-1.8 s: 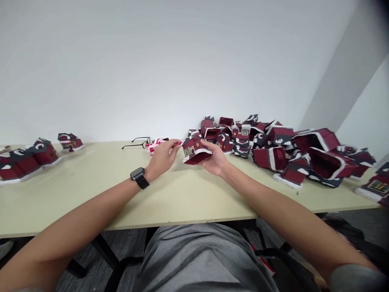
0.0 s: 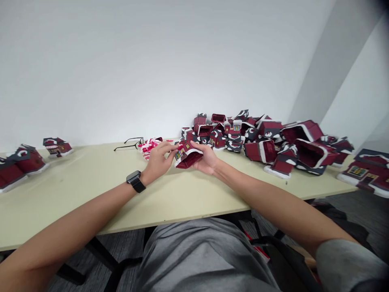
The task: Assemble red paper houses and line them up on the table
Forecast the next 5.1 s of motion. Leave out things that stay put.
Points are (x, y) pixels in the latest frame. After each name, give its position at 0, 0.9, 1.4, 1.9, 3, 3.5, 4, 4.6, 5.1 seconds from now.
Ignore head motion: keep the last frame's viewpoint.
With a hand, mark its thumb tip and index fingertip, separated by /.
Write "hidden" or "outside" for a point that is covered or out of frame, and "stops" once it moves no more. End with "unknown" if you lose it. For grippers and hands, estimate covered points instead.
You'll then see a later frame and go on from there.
red paper house with dark snowy roof: (187, 154) (184, 154) (160, 171) (72, 154) (63, 150) stops
red paper house with dark snowy roof: hidden hidden hidden hidden hidden (233, 142) (222, 149) (210, 158) (202, 161)
small red and white sticker: hidden hidden hidden hidden hidden (152, 144) (146, 135) (149, 134) (157, 137)
left hand: (177, 149)/(181, 147) (179, 148)/(180, 142) (169, 168)/(168, 152) (70, 158)/(64, 160) (158, 149)/(157, 151) (158, 146)/(156, 148) (147, 134)/(146, 137) (151, 133)/(152, 136) (158, 138)/(160, 139)
right hand: (190, 142)/(183, 145) (181, 155)/(186, 143) (170, 174)/(171, 153) (176, 167)/(175, 151) unknown

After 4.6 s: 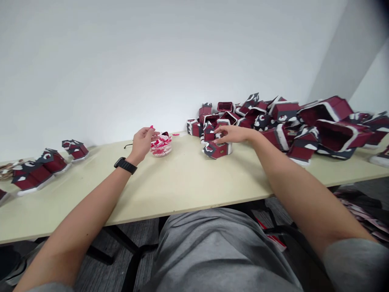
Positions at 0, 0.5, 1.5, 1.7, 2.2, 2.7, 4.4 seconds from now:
red paper house with dark snowy roof: (216, 148) (208, 153) (190, 150) (188, 152) (186, 153) (187, 154) outside
small red and white sticker: (153, 129) (161, 131) (171, 135) (188, 143) (186, 146) (186, 146) hidden
left hand: (154, 128)/(156, 131) (162, 132)/(164, 133) (171, 137)/(173, 136) (186, 148)/(189, 144) (180, 149)/(190, 146) (182, 149)/(191, 146) outside
right hand: (215, 145)/(213, 135) (206, 159)/(207, 148) (192, 156)/(194, 139) (189, 154)/(194, 147) (187, 150)/(194, 152) unknown

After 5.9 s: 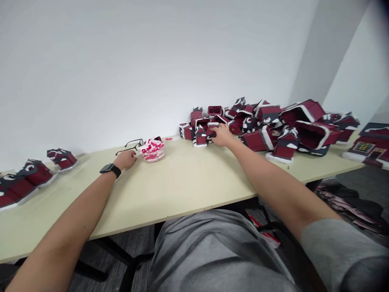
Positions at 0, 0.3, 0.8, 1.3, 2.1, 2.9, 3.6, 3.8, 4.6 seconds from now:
red paper house with dark snowy roof: (213, 131) (214, 131) (212, 135) (215, 134) (214, 122) (185, 149) (182, 151) stops
small red and white sticker: hidden (136, 156) (133, 158) (137, 159) (125, 145) (165, 143) (167, 146) (172, 147) (177, 147)
left hand: (136, 158)/(136, 156) (135, 159)/(134, 159) (134, 160)/(133, 161) (139, 161)/(136, 159) (125, 145)/(128, 143) (165, 146)/(168, 143) (168, 148)/(170, 146) (172, 150)/(175, 147) (174, 153)/(179, 149)
right hand: (212, 139)/(211, 130) (212, 139)/(215, 126) (212, 143)/(214, 126) (216, 137)/(213, 130) (212, 129)/(218, 116) (189, 141)/(191, 134) (188, 153)/(183, 144) (192, 152)/(184, 146) (191, 149)/(183, 147)

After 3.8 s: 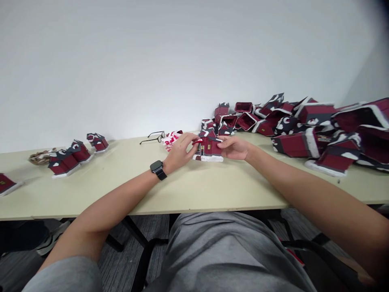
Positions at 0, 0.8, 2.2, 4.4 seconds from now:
red paper house with dark snowy roof: (208, 146) (211, 146) (209, 152) (102, 147)
left hand: (196, 143)/(200, 140) (198, 146)/(204, 142) (201, 146)/(202, 141) (175, 141)/(176, 142)
right hand: (216, 148)/(208, 141) (217, 145)/(207, 142) (211, 154)/(202, 139) (223, 139)/(223, 129)

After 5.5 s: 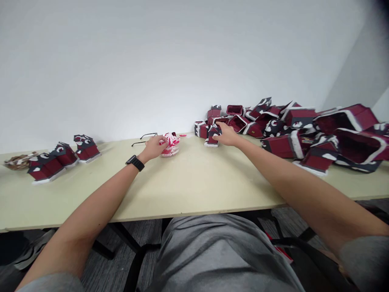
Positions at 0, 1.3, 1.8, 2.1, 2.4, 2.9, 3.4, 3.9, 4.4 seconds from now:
red paper house with dark snowy roof: (213, 135) (201, 152) (199, 153) (199, 150) (199, 155) stops
small red and white sticker: (163, 141) (184, 152) (187, 150) (189, 147) (190, 150) (189, 147) (188, 148) (187, 150) (187, 146)
left hand: (168, 143)/(167, 144) (188, 154)/(183, 157) (189, 153)/(185, 154) (189, 152)/(184, 153) (189, 153)/(183, 155) (187, 151)/(184, 153) (188, 152)/(183, 155) (188, 153)/(182, 156) (186, 150)/(181, 155)
right hand: (213, 136)/(214, 123) (207, 157)/(196, 136) (203, 152)/(195, 145) (203, 146)/(197, 145) (199, 146)/(195, 149) (199, 141)/(193, 146) (198, 144)/(194, 149) (197, 144)/(192, 150) (198, 140)/(193, 147)

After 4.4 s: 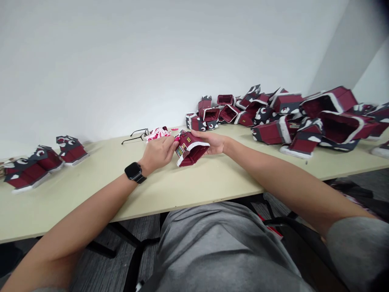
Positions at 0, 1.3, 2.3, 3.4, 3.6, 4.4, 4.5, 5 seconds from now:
red paper house with dark snowy roof: (191, 148) (191, 147) (188, 148) hidden hidden (3, 175) outside outside
right hand: (188, 133)/(184, 140) (187, 130)/(184, 140) (184, 135)/(180, 141) (179, 153)/(176, 131) (180, 154)/(175, 131) (179, 152)/(176, 132) (179, 151)/(177, 132) (185, 141)/(181, 141)

